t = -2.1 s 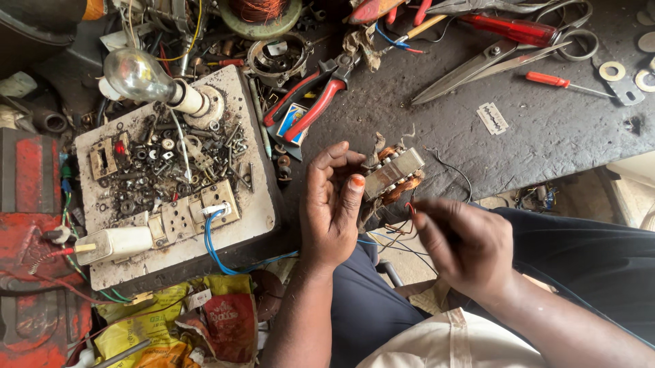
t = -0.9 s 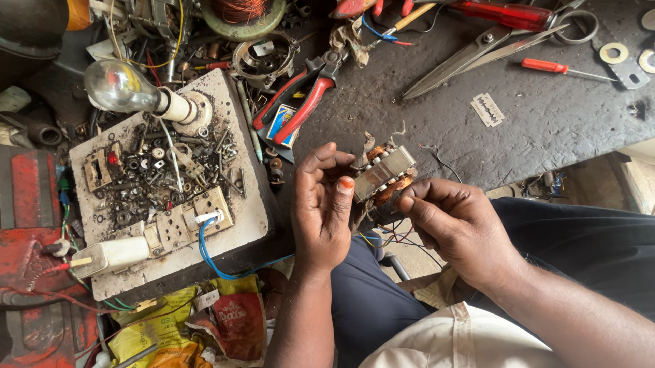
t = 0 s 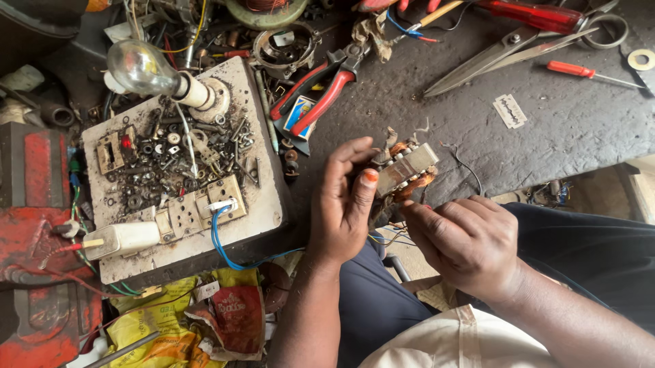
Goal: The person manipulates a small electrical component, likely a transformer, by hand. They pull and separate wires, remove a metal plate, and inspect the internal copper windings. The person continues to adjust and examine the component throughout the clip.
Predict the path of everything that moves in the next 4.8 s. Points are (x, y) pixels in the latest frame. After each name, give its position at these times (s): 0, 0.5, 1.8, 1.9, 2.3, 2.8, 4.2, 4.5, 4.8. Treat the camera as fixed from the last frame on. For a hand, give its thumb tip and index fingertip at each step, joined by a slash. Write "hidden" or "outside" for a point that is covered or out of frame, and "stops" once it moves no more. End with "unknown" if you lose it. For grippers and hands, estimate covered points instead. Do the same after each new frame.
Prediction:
left hand: (371, 176)/(364, 140) (390, 177)/(378, 137) (388, 184)/(370, 139) (388, 184)/(370, 140) (383, 180)/(365, 138) (381, 184)/(361, 139) stops
right hand: (405, 217)/(410, 205) (421, 218)/(425, 203) (433, 241)/(440, 219) (449, 228)/(460, 215) (499, 174)/(514, 138) (466, 163)/(479, 100) (478, 148)/(482, 109) stops

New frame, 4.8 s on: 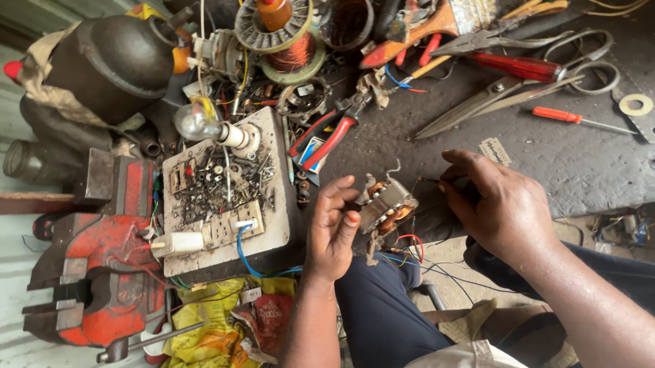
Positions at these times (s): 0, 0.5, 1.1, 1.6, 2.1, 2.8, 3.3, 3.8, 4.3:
left hand: (356, 216)/(348, 179) (353, 217)/(347, 181) (353, 215)/(346, 179) (358, 213)/(349, 177) (354, 214)/(349, 178) (356, 216)/(348, 178) (355, 216)/(349, 180) (372, 235)/(360, 182) (374, 236)/(361, 185)
right hand: (448, 190)/(449, 156) (446, 194)/(447, 161) (457, 191)/(465, 168) (417, 248)/(420, 223) (413, 244)/(414, 225) stops

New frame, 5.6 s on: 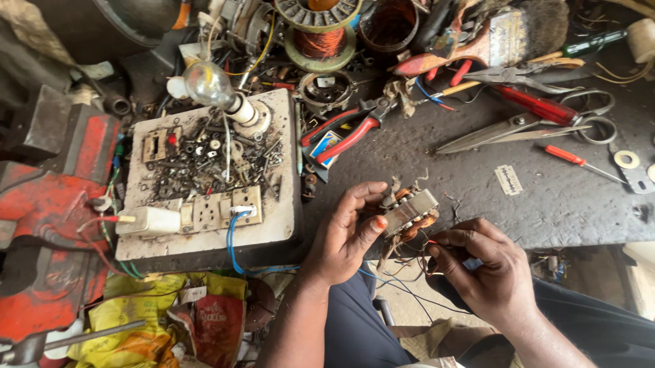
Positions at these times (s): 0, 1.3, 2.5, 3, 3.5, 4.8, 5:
left hand: (382, 222)/(384, 186) (382, 217)/(383, 184) (399, 259)/(387, 251) (385, 235)/(380, 234) (371, 217)/(370, 217) stops
right hand: (434, 255)/(439, 239) (445, 249)/(448, 236) (442, 247)/(448, 234) (442, 246)/(448, 235) (444, 245)/(449, 233) (453, 247)/(453, 232) (449, 239)/(455, 225)

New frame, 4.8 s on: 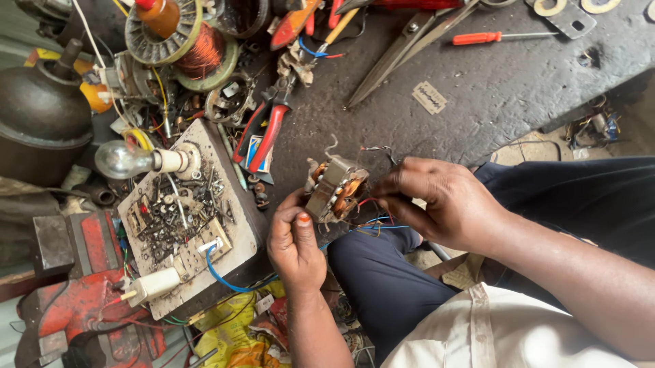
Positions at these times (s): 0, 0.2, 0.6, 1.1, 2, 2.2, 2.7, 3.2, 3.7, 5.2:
left hand: (304, 214)/(308, 211) (303, 212)/(308, 208) (305, 216)/(307, 209) (302, 216)/(305, 209) (303, 217)/(307, 210) (302, 217)/(307, 213) (302, 216)/(306, 212) (303, 218)/(306, 212) (305, 221)/(304, 211) (319, 223)/(294, 202)
right hand: (383, 209)/(376, 195) (378, 202)/(378, 186) (366, 198)/(381, 189) (382, 207)/(387, 193) (382, 219)/(392, 204) (383, 218)/(370, 195) (370, 215)/(368, 203) (365, 217)/(368, 211) (360, 229)/(362, 220) (350, 212)/(357, 207)

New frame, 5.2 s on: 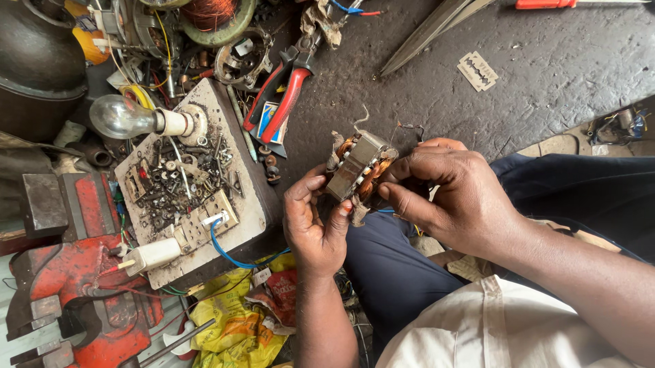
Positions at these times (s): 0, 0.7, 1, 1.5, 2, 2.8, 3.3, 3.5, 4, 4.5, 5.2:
small motor stator with copper windings and lead wires: (358, 167) (359, 167) (360, 168) (361, 167) (360, 169) (361, 169) (360, 169) (361, 168) (361, 169) (363, 171) (387, 169)
left hand: (346, 203)/(319, 178) (346, 204)/(320, 178) (347, 203)/(321, 179) (348, 204)/(322, 179) (355, 227)/(309, 179) (356, 212)/(343, 208) (348, 207)/(332, 205) (362, 214)/(340, 207) (368, 208)/(354, 205) (367, 208)/(321, 166) (389, 212)/(338, 174)
right hand: (386, 195)/(393, 189) (393, 193)/(396, 187) (408, 213)/(394, 189) (408, 198)/(402, 165) (403, 202)/(394, 169) (406, 198)/(397, 157) (407, 193)/(399, 152) (405, 194)/(396, 151) (403, 195)/(396, 152) (401, 195)/(397, 160) (416, 208)/(420, 193)

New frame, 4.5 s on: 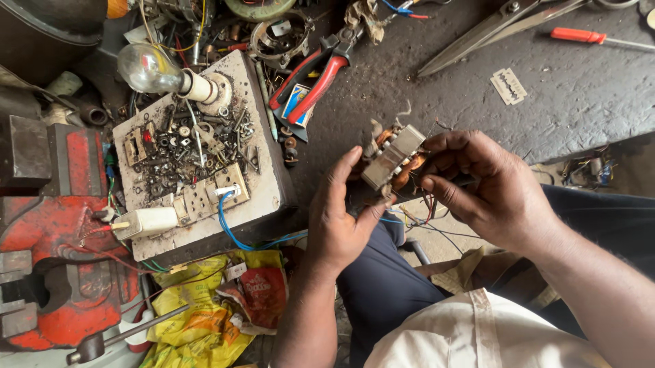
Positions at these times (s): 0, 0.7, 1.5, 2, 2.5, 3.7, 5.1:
small motor stator with copper windings and lead wires: (394, 158) (421, 159) (426, 153) (437, 154) (427, 155) (415, 163) (416, 174)
left hand: (390, 197)/(355, 147) (412, 202)/(377, 154) (422, 197)/(382, 150) (423, 200)/(395, 152) (414, 203)/(384, 154) (400, 213)/(419, 110) (424, 212)/(378, 138)
right hand: (429, 186)/(428, 153) (443, 200)/(452, 185) (451, 191)/(460, 180) (457, 211)/(460, 197) (449, 212)/(456, 198) (483, 218)/(499, 190) (511, 171)/(534, 156)

